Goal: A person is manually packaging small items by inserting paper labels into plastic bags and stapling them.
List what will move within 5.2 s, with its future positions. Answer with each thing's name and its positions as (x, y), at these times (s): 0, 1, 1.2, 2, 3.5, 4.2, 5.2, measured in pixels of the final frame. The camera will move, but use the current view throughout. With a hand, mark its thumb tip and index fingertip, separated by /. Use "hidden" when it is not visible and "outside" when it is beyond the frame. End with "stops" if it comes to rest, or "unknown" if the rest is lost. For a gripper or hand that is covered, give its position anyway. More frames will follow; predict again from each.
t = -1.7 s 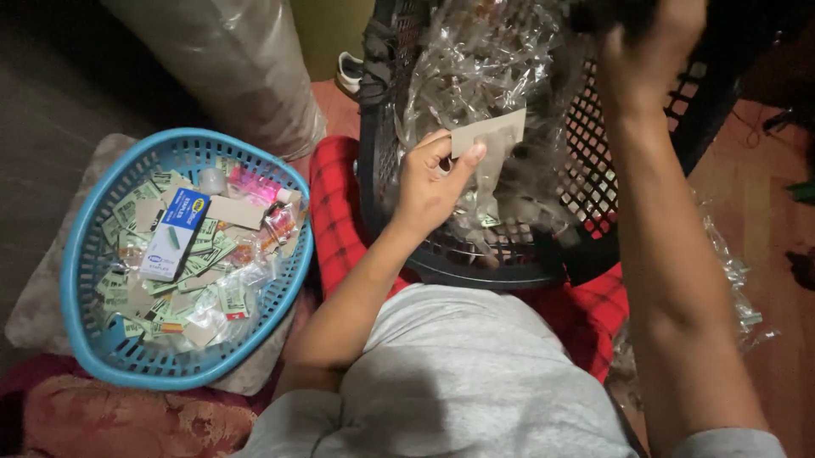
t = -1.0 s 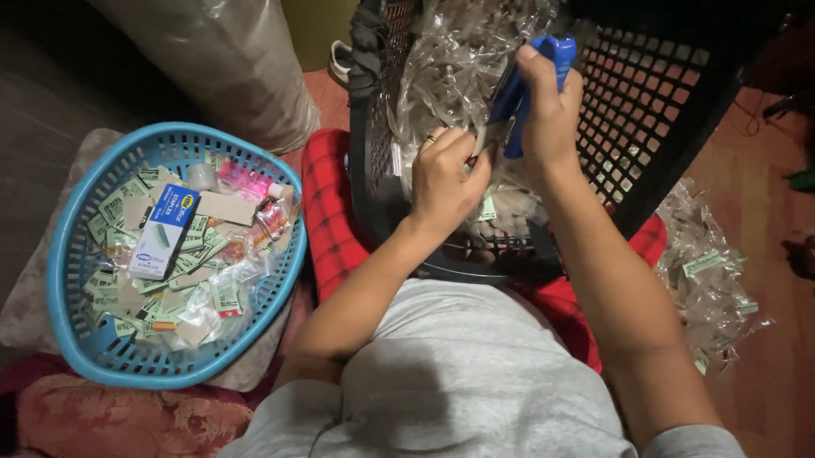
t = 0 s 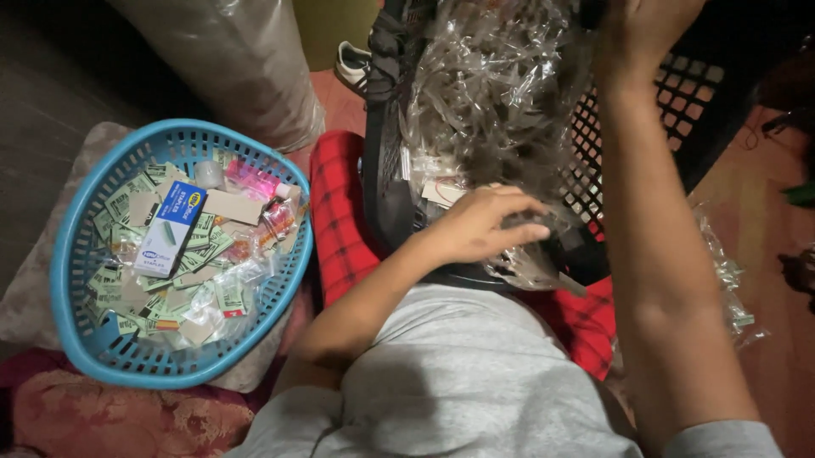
bundle of clear bags with cardboard header: (522, 252) (499, 257) stops
bunch of small clear plastic bags: hidden (503, 128) (496, 145) (502, 152) (483, 155) (482, 152) (479, 148)
left hand: (543, 233)/(545, 215) (466, 146)/(471, 144) (479, 152)/(480, 148) (492, 164)/(509, 157) (479, 151)/(486, 152) (463, 143)/(469, 140) (468, 137)/(472, 133)
right hand: outside (532, 82)/(517, 72) (529, 86)/(520, 113) (506, 111)/(515, 82) (495, 101)/(511, 113) (501, 96)/(500, 108) (522, 105)/(518, 115)

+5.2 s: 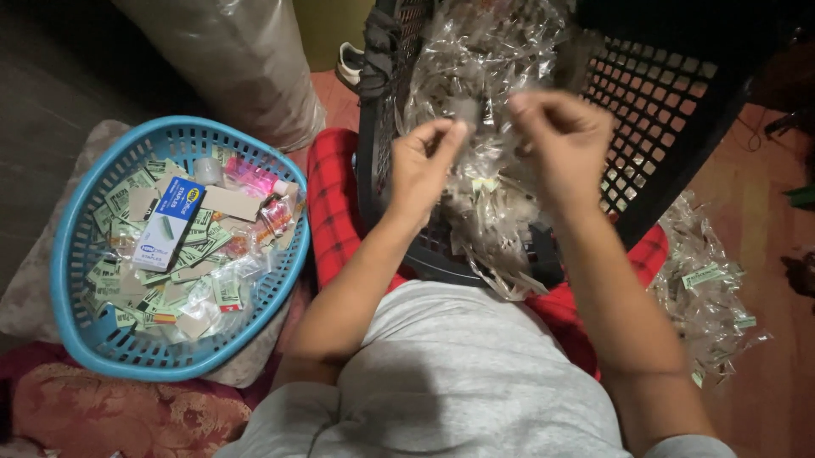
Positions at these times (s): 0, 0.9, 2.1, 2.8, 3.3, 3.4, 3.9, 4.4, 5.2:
bunch of small clear plastic bags: (474, 142) (481, 150) (491, 137) (485, 121) (489, 133) (491, 132) (472, 150) (463, 140) (507, 114)
left hand: (463, 131)/(468, 128) (481, 136)/(486, 134) (496, 114)/(496, 116) (478, 97)/(483, 102) (487, 114)/(490, 111) (488, 108)/(492, 108) (479, 129)/(475, 128) (465, 122)/(458, 123) (502, 117)/(505, 114)
right hand: (515, 98)/(511, 108) (484, 111)/(483, 108) (492, 191)/(499, 193) (499, 98)/(510, 78) (491, 92)/(492, 89) (489, 91)/(490, 87) (492, 62)/(499, 53) (458, 58)/(467, 65) (526, 86)/(530, 79)

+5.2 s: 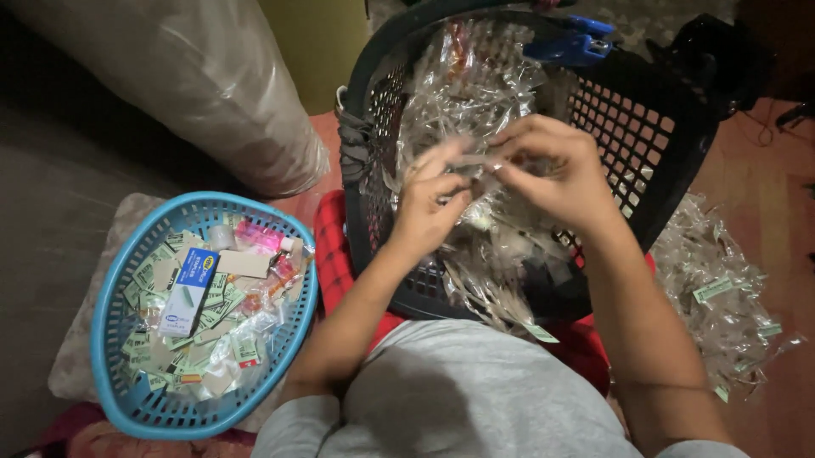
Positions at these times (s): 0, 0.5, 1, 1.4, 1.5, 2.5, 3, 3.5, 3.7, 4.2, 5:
bundle of clear bags with cardboard header: (494, 296) (494, 296) (494, 296) (494, 296) (494, 296) (494, 296) (492, 272) (486, 193) (487, 187) (490, 191) (487, 204)
bunch of small clear plastic bags: (476, 191) (486, 224) (506, 232) (499, 221) (503, 207) (480, 199) (660, 222) (539, 245) (496, 212) (493, 216) (488, 223)
left hand: (474, 190)/(476, 187) (478, 187)/(481, 181) (513, 237)/(522, 229) (483, 230)/(483, 234) (481, 208)/(487, 210) (476, 179)/(480, 184) (534, 335)/(542, 334) (459, 169)/(465, 157) (460, 172)/(464, 152) (468, 179)/(471, 161) (469, 194)/(449, 215)
right hand: (488, 170)/(492, 164) (511, 223)/(516, 225) (521, 189)/(524, 164) (499, 168)/(501, 161) (526, 154)/(523, 151) (483, 163)/(476, 160) (801, 214)/(807, 154) (525, 177)/(535, 169) (488, 180)/(535, 132) (475, 173)/(535, 122) (536, 50)/(581, 13)

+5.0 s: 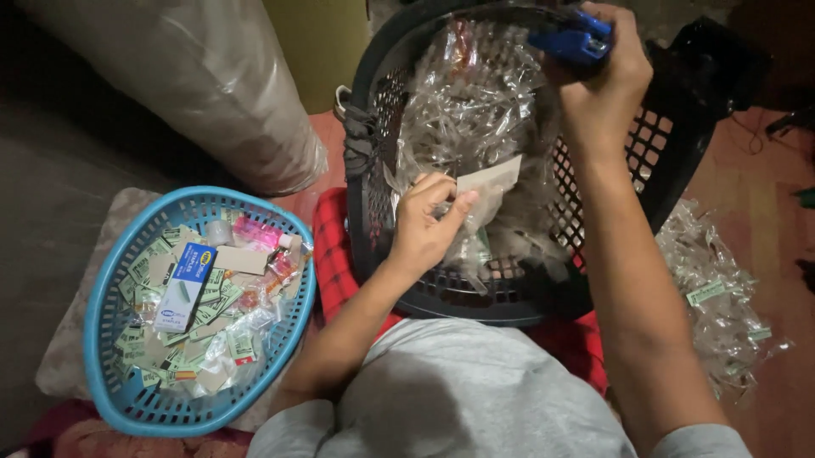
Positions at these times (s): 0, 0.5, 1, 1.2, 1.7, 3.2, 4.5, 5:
blue stapler: (573, 39) (545, 105) (521, 137) (521, 131) (515, 139) (590, 46) stops
black hole punch: (718, 66) (718, 66) (718, 66) (718, 66) (718, 66) (624, 109) (723, 47) (721, 70)
bundle of clear bags with cardboard header: (489, 204) (488, 216) (492, 217) (492, 216) (495, 224) (493, 223) (491, 222) (582, 270)
bunch of small clear plastic bags: (490, 223) (495, 235) (497, 238) (495, 240) (498, 242) (502, 242) (498, 243) (564, 278)
left hand: (472, 193)/(451, 215) (479, 186)/(467, 203) (485, 184)/(472, 202) (491, 188)/(478, 200) (488, 197)/(471, 203) (473, 189)/(476, 190) (468, 185)/(471, 189) (528, 257)/(529, 241)
right hand: (540, 53)/(585, 17) (538, 93)/(545, 83) (535, 95)/(525, 137) (549, 90)/(523, 133) (559, 96)/(518, 130) (633, 162)/(636, 76) (683, 67)/(710, 21) (641, 290)/(628, 262)

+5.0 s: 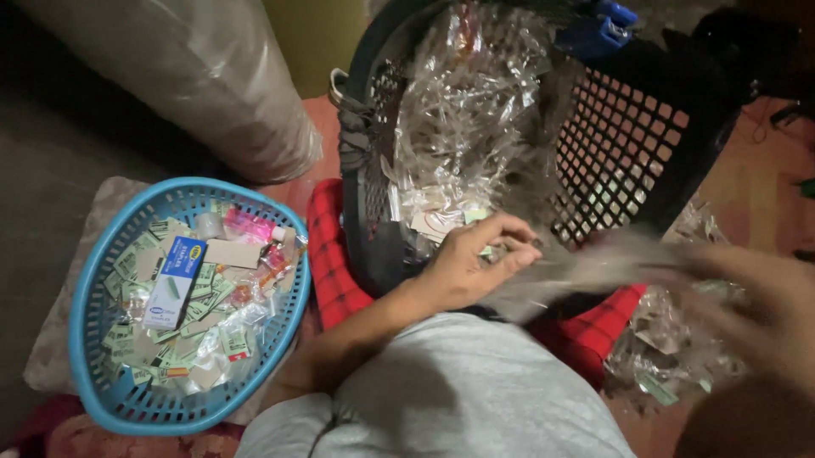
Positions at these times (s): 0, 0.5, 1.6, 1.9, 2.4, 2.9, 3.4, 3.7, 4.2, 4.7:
bunch of small clear plastic bags: hidden hidden (520, 171) (522, 163) (591, 211) (593, 223) (632, 195) (623, 208) (578, 223) (505, 227)
left hand: (531, 257)/(533, 240) (505, 264)/(508, 257) (510, 195)/(510, 116) (524, 179)/(538, 173) (616, 245)/(611, 269) (607, 254)/(615, 276) (634, 203)/(619, 211) (627, 224)/(614, 205) (584, 214)/(575, 204) (505, 210)/(504, 211)

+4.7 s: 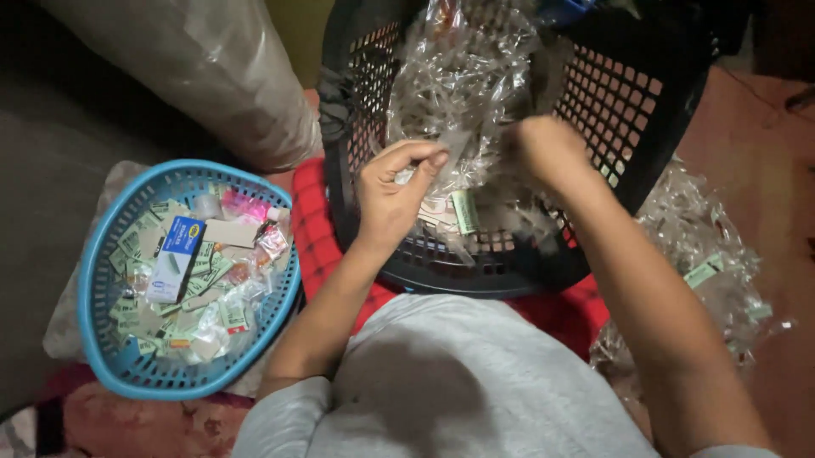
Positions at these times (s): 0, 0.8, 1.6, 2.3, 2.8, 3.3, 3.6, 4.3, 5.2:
bunch of small clear plastic bags: (446, 172) (456, 173) (493, 151) (467, 146) (465, 147) (448, 154) (453, 157) (498, 165) (461, 148)
left hand: (445, 153)/(444, 155) (454, 165)/(456, 165) (489, 157)/(490, 156) (470, 131)/(474, 132) (467, 125)/(475, 119) (450, 130)/(446, 131) (452, 143)/(453, 144) (500, 161)/(502, 155) (457, 127)/(463, 121)
right hand: (524, 155)/(506, 153) (539, 128)/(549, 123) (490, 96)/(499, 92) (467, 109)/(472, 103) (476, 108)/(471, 107) (537, 184)/(537, 187) (555, 181)/(552, 186) (513, 71)/(533, 11) (450, 113)/(458, 99)

